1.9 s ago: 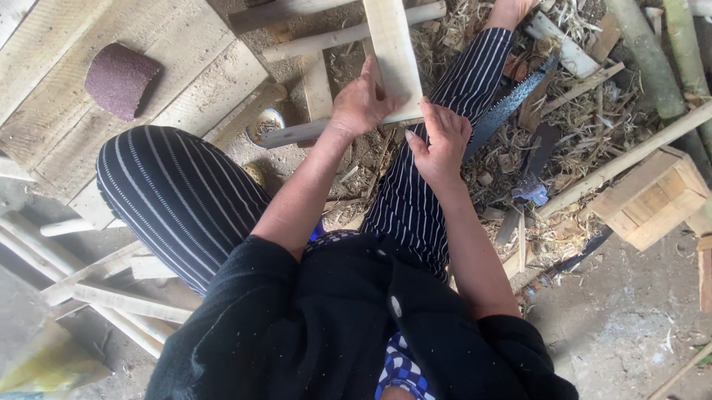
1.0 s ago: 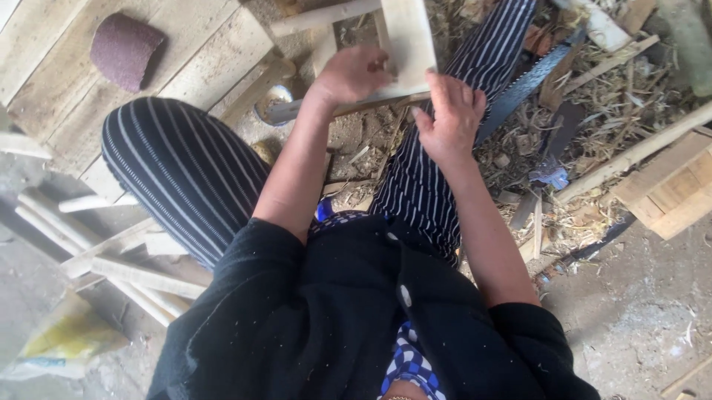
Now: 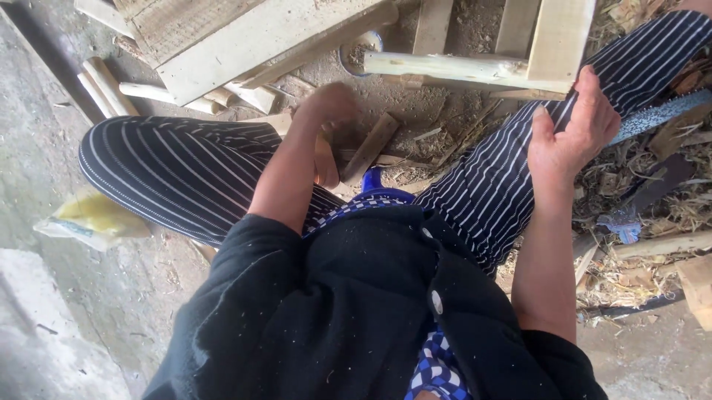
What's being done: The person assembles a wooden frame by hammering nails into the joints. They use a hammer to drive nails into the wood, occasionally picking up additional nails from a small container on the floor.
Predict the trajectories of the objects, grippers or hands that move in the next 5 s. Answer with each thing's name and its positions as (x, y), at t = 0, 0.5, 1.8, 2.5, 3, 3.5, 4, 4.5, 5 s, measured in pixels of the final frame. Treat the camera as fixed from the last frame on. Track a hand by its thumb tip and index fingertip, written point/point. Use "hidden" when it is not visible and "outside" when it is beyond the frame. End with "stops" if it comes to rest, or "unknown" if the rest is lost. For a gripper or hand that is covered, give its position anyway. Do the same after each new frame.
left hand: (347, 116)/(347, 123) (365, 39)/(366, 58) (355, 75)/(360, 73) (348, 70)/(355, 80) (349, 77)/(358, 64) (352, 76)/(358, 79) (343, 77)/(346, 74) (346, 76)/(354, 67) (349, 84)/(361, 71)
right hand: (542, 110)/(586, 73) (537, 103)/(576, 71) (530, 103)/(564, 68) stops

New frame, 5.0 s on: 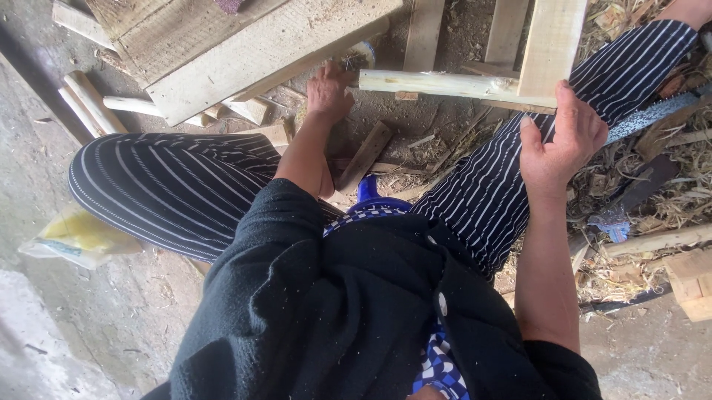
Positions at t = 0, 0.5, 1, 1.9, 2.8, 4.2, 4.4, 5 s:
small metal nails: hidden hidden hidden hidden hidden (347, 60) (349, 61) (396, 90)
left hand: (344, 96)/(355, 83) (347, 95)/(356, 81) (350, 94)/(359, 80) (352, 91)/(356, 82) (355, 90)/(357, 83) (353, 90)/(354, 79) (358, 92)/(353, 75) (366, 110)/(359, 122)
right hand: (527, 118)/(560, 87) (526, 118)/(559, 86) (527, 118)/(560, 87) (528, 119)/(560, 87) (530, 118)/(562, 85) (533, 118)/(563, 88) (535, 115)/(565, 88) (544, 119)/(577, 92)

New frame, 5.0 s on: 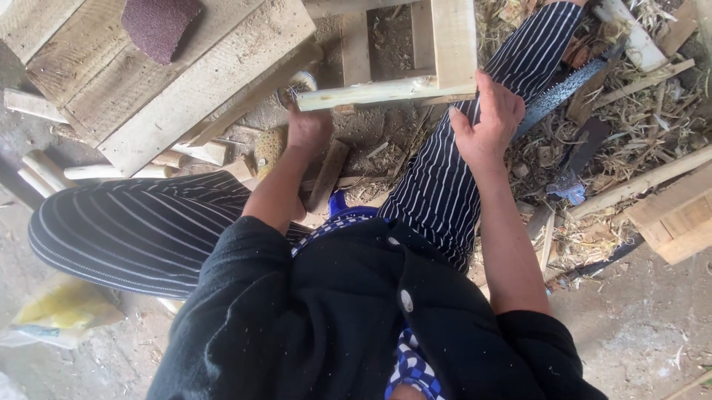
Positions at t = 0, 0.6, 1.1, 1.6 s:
small metal nails: (334, 109) (400, 133) (428, 119) (443, 139)
left hand: (314, 133)/(309, 145) (408, 119)/(408, 130) (419, 117)/(422, 106) (424, 128)/(425, 135)
right hand: (461, 105)/(478, 75) (468, 107)/(484, 80) (438, 133)/(433, 120) (451, 137)/(445, 141)

